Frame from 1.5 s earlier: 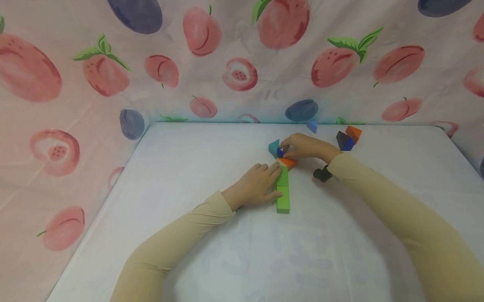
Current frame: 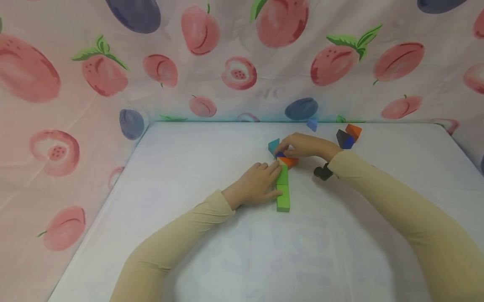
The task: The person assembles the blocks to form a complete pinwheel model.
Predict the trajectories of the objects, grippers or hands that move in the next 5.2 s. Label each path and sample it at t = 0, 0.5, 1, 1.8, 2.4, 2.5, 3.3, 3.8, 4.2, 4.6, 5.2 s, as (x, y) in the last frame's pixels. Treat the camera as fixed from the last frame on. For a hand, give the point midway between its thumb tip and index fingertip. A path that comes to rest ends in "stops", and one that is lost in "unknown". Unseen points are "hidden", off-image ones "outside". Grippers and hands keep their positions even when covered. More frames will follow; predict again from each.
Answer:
right hand: (280, 155) (281, 156) (281, 156) (276, 144) (275, 143) (275, 144) (281, 137) (285, 145) (283, 148) stops

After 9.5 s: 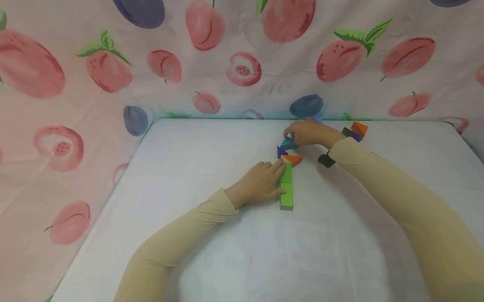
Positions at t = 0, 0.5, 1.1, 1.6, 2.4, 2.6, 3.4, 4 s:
right hand: (290, 141) (281, 150) (284, 153) (286, 153) (287, 152) (292, 144) (282, 147) (286, 145)

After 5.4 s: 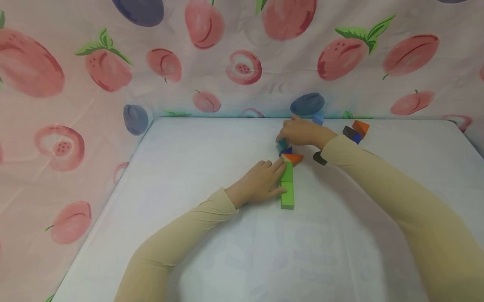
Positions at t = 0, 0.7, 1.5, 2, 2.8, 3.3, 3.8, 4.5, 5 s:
dark blue trapezoid block: (357, 138) (357, 138) (357, 138) (357, 138) (357, 138) hidden hidden (355, 140) (339, 143)
orange trapezoid block: (361, 128) (361, 128) (361, 128) (361, 128) (361, 128) (361, 128) (360, 128) (359, 129) (347, 135)
black triangle block: (349, 133) (349, 133) (349, 133) (349, 133) (349, 133) (349, 133) (349, 133) (348, 135) (337, 135)
right hand: (283, 143) (286, 146) (288, 153) (288, 153) (287, 151) (313, 139) (339, 135) (357, 134) (342, 138)

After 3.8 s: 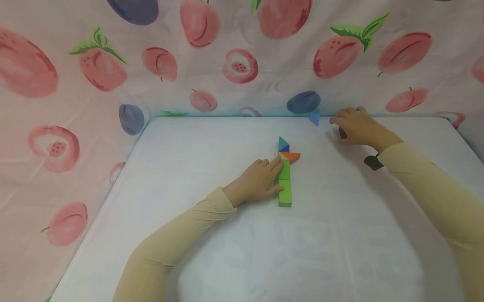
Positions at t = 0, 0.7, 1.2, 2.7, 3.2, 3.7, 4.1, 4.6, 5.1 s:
dark blue trapezoid block: hidden (351, 137) (336, 141) (321, 145) (313, 151) (312, 153) (313, 153) (310, 150) (319, 153)
orange trapezoid block: (356, 125) (355, 126) (343, 133) (327, 136) (321, 141) hidden hidden hidden hidden
black triangle block: (343, 133) (344, 132) (333, 133) (315, 133) (305, 137) stops
right hand: (335, 132) (353, 131) (338, 136) (325, 139) (317, 144) (312, 154) (312, 151) (314, 144) (323, 154)

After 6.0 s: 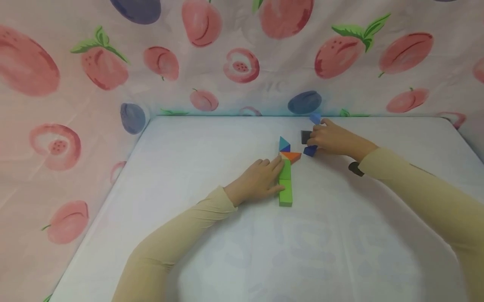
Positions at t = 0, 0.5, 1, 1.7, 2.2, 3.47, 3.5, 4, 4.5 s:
dark blue trapezoid block: (310, 151) (293, 139) (281, 134) (275, 136) (272, 141) (275, 148) stops
right hand: (315, 149) (298, 139) (285, 132) (278, 135) (273, 141) (276, 145) (276, 145) (286, 137) (325, 140)

